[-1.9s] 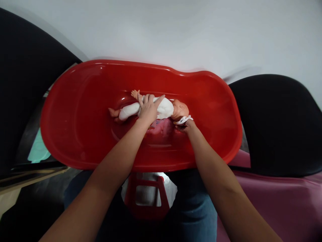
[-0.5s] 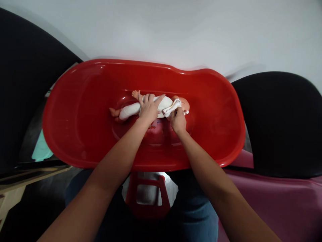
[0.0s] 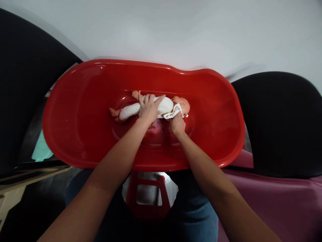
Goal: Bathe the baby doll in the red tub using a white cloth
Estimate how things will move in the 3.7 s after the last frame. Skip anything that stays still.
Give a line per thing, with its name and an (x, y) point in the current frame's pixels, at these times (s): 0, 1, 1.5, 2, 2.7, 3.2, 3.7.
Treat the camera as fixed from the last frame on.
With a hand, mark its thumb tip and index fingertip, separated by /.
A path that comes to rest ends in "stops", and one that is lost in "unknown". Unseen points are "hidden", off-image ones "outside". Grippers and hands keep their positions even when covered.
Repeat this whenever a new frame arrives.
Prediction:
white cloth: (173, 109) (172, 113) (173, 118) (175, 118) (178, 113) (194, 109) (181, 115)

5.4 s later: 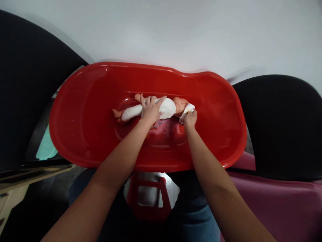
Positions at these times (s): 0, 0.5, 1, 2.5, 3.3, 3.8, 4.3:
white cloth: (188, 111) (177, 115) (165, 119) (169, 109) (155, 121) (160, 117) (165, 112)
left hand: (161, 112)/(165, 96) (161, 112)/(164, 96) (160, 110)/(164, 94) (157, 105)/(158, 93) stops

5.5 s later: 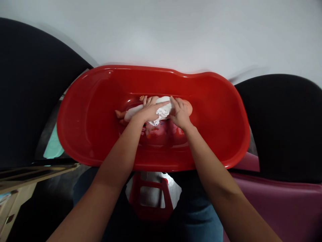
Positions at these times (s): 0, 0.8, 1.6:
white cloth: (162, 113) (138, 111) (138, 108)
left hand: (157, 113)/(167, 102) (142, 119)/(143, 121) (140, 115)/(150, 110)
right hand: (172, 113)/(171, 96) (170, 110)/(165, 103) (171, 109)/(165, 102)

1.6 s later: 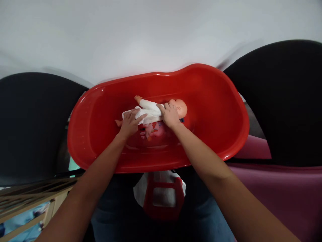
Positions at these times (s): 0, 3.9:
left hand: (136, 121)/(145, 114) (135, 115)/(134, 109)

